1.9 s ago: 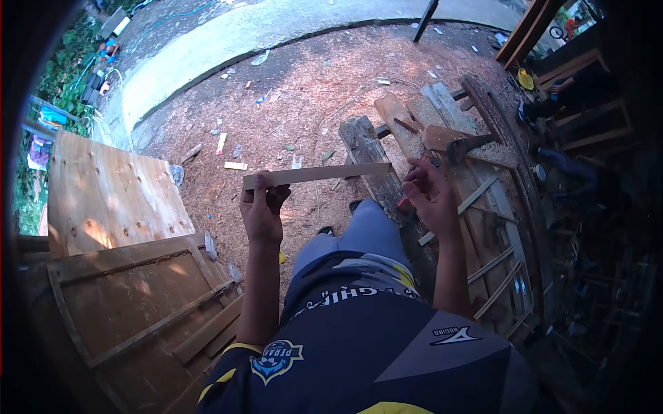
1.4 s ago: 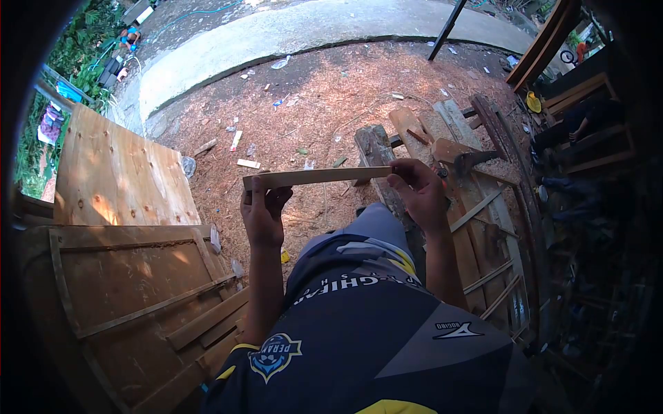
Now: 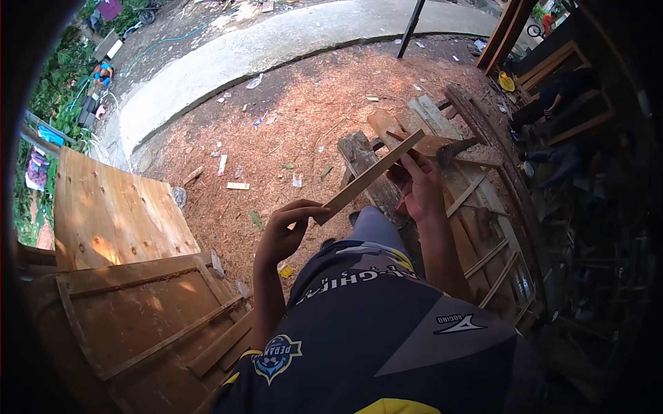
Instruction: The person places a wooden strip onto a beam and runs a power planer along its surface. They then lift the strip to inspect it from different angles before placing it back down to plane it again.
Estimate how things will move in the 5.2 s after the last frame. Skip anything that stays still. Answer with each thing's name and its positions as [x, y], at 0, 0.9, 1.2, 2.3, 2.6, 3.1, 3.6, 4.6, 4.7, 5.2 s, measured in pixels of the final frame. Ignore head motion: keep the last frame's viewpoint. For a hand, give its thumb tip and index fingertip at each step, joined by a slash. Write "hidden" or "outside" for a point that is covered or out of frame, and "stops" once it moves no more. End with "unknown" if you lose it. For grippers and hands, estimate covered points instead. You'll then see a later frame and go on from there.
short pale wooden strip: [370, 176] [384, 186] [377, 192] [447, 189] [454, 193] [448, 195] [433, 195] [368, 180] stops
left hand: [308, 217]/[327, 211] [322, 182]/[330, 173] [351, 166]/[355, 159] [413, 150]/[414, 149] [421, 158]/[421, 158] [430, 170]/[426, 161] [409, 168]/[408, 164] [341, 221]/[346, 223] [341, 219]/[346, 222] [339, 214]/[343, 216]
right hand: [405, 155]/[400, 149] [386, 171]/[385, 164] [377, 180]/[373, 170] [492, 233]/[490, 221] [495, 238]/[497, 221] [483, 231]/[489, 222] [459, 223]/[465, 214] [376, 191]/[376, 187] stops

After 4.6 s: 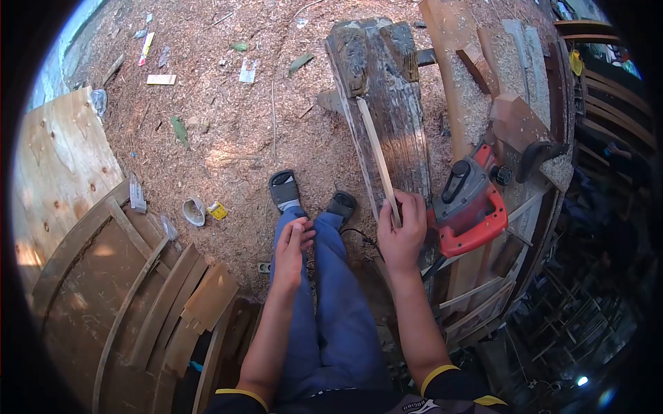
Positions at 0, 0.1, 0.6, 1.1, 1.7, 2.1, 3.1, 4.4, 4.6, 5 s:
red and grey power planer: [469, 204] [469, 204] [469, 204] [469, 204] [466, 204] [467, 261] [416, 256] [412, 251] [403, 210] [418, 259]
left hand: [296, 224]/[305, 220] [296, 222]/[306, 218] [293, 207]/[302, 205] [320, 193]/[324, 188] [354, 213]/[356, 207] [322, 244]/[325, 235] [291, 247]/[295, 238] [271, 236]/[277, 229] [267, 235]/[273, 228] [276, 231]/[282, 224]
right hand: [390, 203]/[396, 194] [389, 201]/[394, 193] [386, 190]/[393, 188] [440, 228]/[462, 211] [488, 212]/[486, 207] [481, 284]/[476, 284] [442, 285]/[427, 296] [433, 281]/[420, 289] [436, 235]/[420, 250] [446, 289]/[431, 298]

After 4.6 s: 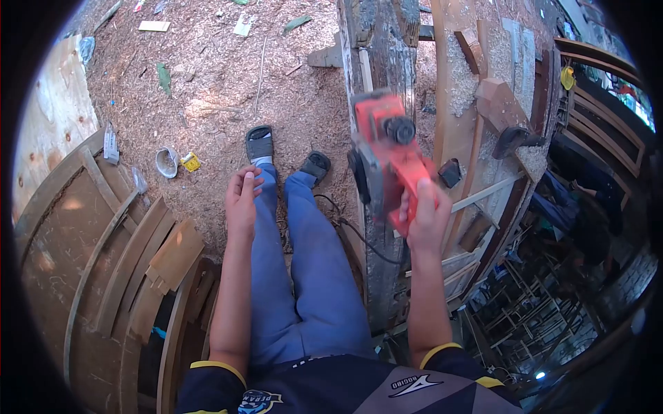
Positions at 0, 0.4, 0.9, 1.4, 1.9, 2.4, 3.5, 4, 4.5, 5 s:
red and grey power planer: [388, 157] [398, 211] [390, 161] [395, 225] [381, 153] [384, 226] [384, 221] [381, 140] [387, 223] [389, 154]
left hand: [248, 174]/[255, 168] [259, 169]/[265, 164] [259, 169]/[264, 164] [259, 176]/[265, 170] [253, 184]/[259, 178] [249, 188]/[254, 181] [240, 174]/[246, 169] [246, 175]/[252, 169] [242, 177]/[248, 171] [234, 177]/[239, 171]
right hand: [423, 176]/[406, 191] [426, 238]/[410, 247] [419, 182]/[401, 196] [418, 249]/[402, 255] [423, 155]/[403, 175] [411, 248]/[394, 254] [402, 248]/[389, 255] [423, 145]/[402, 165] [411, 246]/[397, 252] [439, 172]/[413, 171]

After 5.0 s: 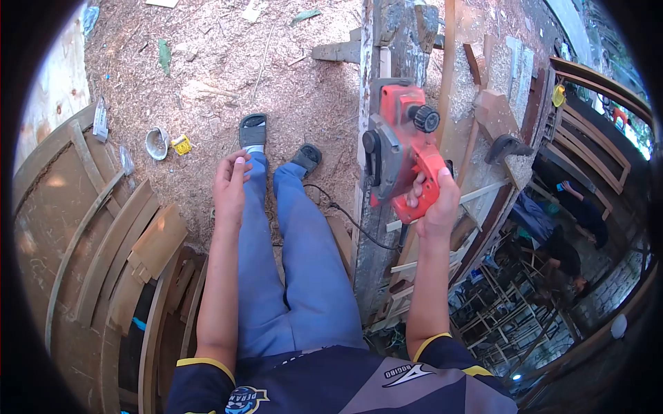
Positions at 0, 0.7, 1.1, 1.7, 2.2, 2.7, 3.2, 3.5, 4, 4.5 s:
short pale wooden strip: [385, 68] [385, 124] [412, 195] [436, 234] [498, 321] [494, 403] outside outside outside [532, 412]
red and grey power planer: [403, 147] [416, 255] [421, 250] [419, 248] [423, 256] [446, 322] stops
left hand: [240, 158]/[244, 153] [383, 124]/[395, 121] [404, 202]/[403, 193] [430, 243]/[431, 238] [473, 357]/[494, 343] outside outside unknown
right hand: [446, 168]/[422, 165] [445, 275]/[430, 266] [441, 264]/[433, 257] [437, 261]/[425, 257] [440, 263]/[421, 260] [502, 368]/[502, 354] outside outside outside [552, 403]/[573, 389]

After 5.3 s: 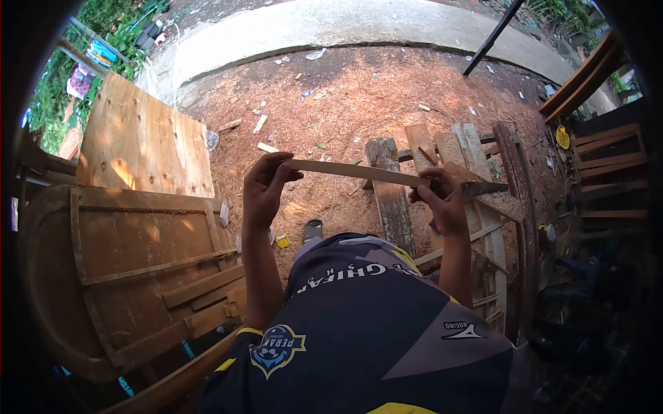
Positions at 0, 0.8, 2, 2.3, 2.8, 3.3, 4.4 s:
short pale wooden strip: [358, 172] [369, 173] [416, 222] [418, 234] [421, 238] [425, 242] [429, 229]
left hand: [286, 164]/[291, 155] [323, 127]/[329, 121] [415, 199]/[419, 184] [420, 215]/[425, 202] [426, 221]/[428, 207] [429, 221]/[433, 214] [433, 204]/[435, 197]
right hand: [421, 187]/[421, 174] [401, 221]/[409, 210] [415, 265]/[421, 263] [417, 276]/[421, 275] [417, 280]/[415, 278] [422, 287]/[424, 283] [427, 280]/[440, 270]

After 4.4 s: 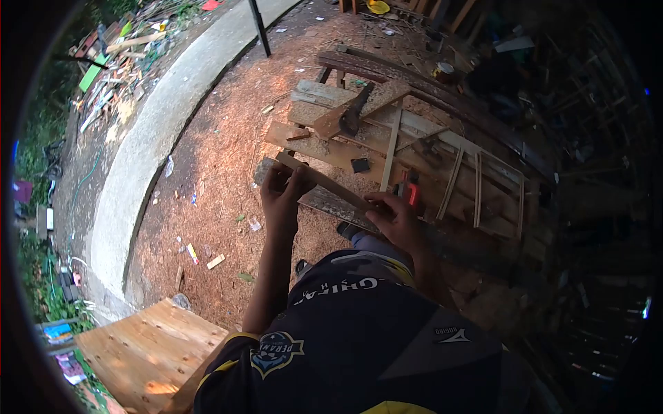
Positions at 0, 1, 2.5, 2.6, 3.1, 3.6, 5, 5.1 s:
short pale wooden strip: [328, 184] [313, 182] [297, 196] stops
red and grey power planer: [408, 193] [408, 193] [408, 193] [408, 193] [408, 193] [407, 193] [374, 205] [363, 209]
left hand: [299, 170]/[296, 165] [283, 193]/[281, 192] [307, 253]/[309, 251] [307, 251]/[308, 250] [316, 220]/[314, 219] [367, 190]/[368, 186] [307, 225]/[307, 223] [301, 237]/[301, 234]
right hand: [369, 214]/[368, 197] [340, 187]/[338, 187] [310, 201]/[310, 199] [310, 201]/[310, 199] [344, 188]/[343, 182] [407, 186]/[413, 175] [370, 206]/[369, 205] [358, 207]/[362, 209]

